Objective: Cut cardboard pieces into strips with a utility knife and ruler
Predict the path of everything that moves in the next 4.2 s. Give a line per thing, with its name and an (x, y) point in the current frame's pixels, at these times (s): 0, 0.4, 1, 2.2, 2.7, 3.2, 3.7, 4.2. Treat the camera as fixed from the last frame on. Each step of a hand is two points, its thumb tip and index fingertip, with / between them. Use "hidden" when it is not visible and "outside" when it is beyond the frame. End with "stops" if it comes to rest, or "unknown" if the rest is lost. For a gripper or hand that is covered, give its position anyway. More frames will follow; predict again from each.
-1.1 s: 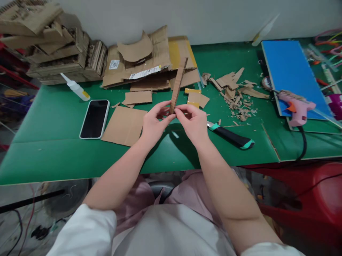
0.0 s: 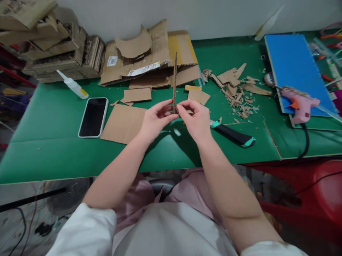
narrow cardboard strip with yellow tape: (175, 82) (175, 80) (179, 82) (176, 79) (178, 83) (159, 79) (157, 83) (157, 82)
left hand: (179, 117)/(175, 101) (175, 115)/(172, 99) (176, 117)/(173, 100) (174, 115)/(171, 98) (176, 114)/(176, 105) (173, 107)/(169, 103) stops
right hand: (178, 107)/(177, 109) (176, 108)/(174, 110) (178, 110)/(178, 112) (176, 110)/(176, 112) (179, 114)/(179, 116) (174, 111)/(172, 112) stops

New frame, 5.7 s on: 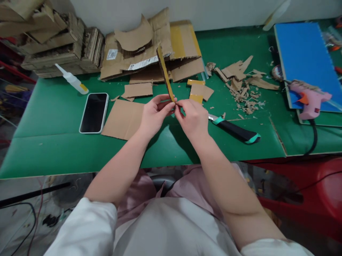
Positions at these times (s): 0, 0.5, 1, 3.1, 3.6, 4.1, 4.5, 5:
narrow cardboard strip with yellow tape: (166, 74) (159, 75) (166, 74) (173, 81) (179, 101) (177, 95) (177, 90) (180, 92)
left hand: (176, 104)/(172, 98) (175, 100)/(172, 97) (175, 104)/(173, 99) (167, 101)/(165, 101) (165, 101)/(169, 107) (168, 103)/(168, 107) (172, 103)/(172, 104) (174, 104)/(174, 104)

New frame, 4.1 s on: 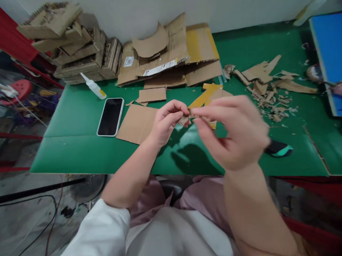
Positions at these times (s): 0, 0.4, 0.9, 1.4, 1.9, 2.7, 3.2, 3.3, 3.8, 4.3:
narrow cardboard strip with yellow tape: (197, 104) (195, 98) (199, 100) (198, 98) (197, 96) stops
left hand: (186, 111)/(185, 114) (189, 111)/(190, 112) (192, 112)/(191, 111) (192, 111)/(192, 113) (190, 112)/(191, 112) (192, 113)/(193, 113) (195, 113)/(190, 109) (196, 113)/(190, 109) (197, 120)/(191, 109) (199, 120)/(191, 110)
right hand: (192, 124)/(191, 111) (194, 122)/(189, 120) (194, 122)/(190, 120) (194, 119)/(189, 120) (195, 120)/(190, 120) (196, 117)/(191, 120) (195, 118)/(191, 120) (195, 118)/(191, 119) stops

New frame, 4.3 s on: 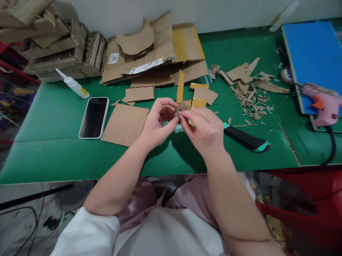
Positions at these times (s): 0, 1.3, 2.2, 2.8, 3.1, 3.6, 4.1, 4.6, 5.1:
narrow cardboard strip with yellow tape: (180, 92) (176, 102) (177, 106) (182, 99) (183, 93) (187, 90) (190, 105) (185, 110) (187, 105)
left hand: (183, 119)/(176, 109) (182, 119)/(176, 110) (185, 122)/(177, 111) (181, 117)/(178, 104) (182, 118)/(179, 105) (181, 117)/(180, 105) (172, 114)/(173, 103) (174, 117)/(176, 106) (177, 118)/(180, 109)
right hand: (182, 116)/(178, 117) (181, 117)/(178, 117) (183, 114)/(182, 118) (184, 112)/(183, 115) (182, 116)/(179, 114) (188, 112)/(185, 114) (184, 117)/(177, 113) (181, 118)/(177, 115) (182, 116)/(179, 117)

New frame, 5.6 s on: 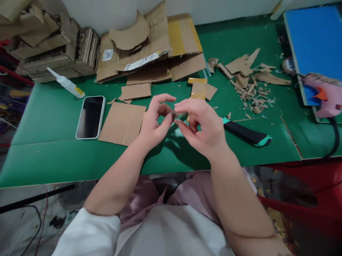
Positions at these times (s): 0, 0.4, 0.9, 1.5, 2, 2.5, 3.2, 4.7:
narrow cardboard strip with yellow tape: (180, 115) (182, 117) (184, 117) (183, 118) (184, 118) (179, 110) (182, 116) (201, 81)
right hand: (181, 120)/(172, 112) (185, 119)/(174, 109) (184, 119)/(174, 110) (184, 119)/(172, 112) (185, 119)/(174, 116) (180, 116)/(174, 117) (183, 117)/(175, 114) (183, 108)/(183, 104)

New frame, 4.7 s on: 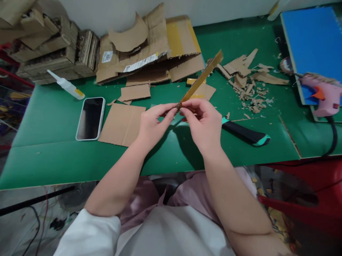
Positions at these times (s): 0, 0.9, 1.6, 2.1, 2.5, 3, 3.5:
narrow cardboard strip with yellow tape: (199, 82) (193, 78) (194, 75) (205, 82) (198, 86) (200, 83) (203, 85)
left hand: (175, 111)/(179, 106) (183, 117)/(182, 110) (183, 118)/(178, 111) (183, 117)/(182, 110) (181, 115)/(183, 111) stops
right hand: (182, 109)/(181, 105) (185, 110)/(184, 113) (183, 113)/(181, 114) (187, 113)/(186, 115) (185, 114)/(186, 116) (182, 110)/(187, 114) (184, 114)/(189, 116)

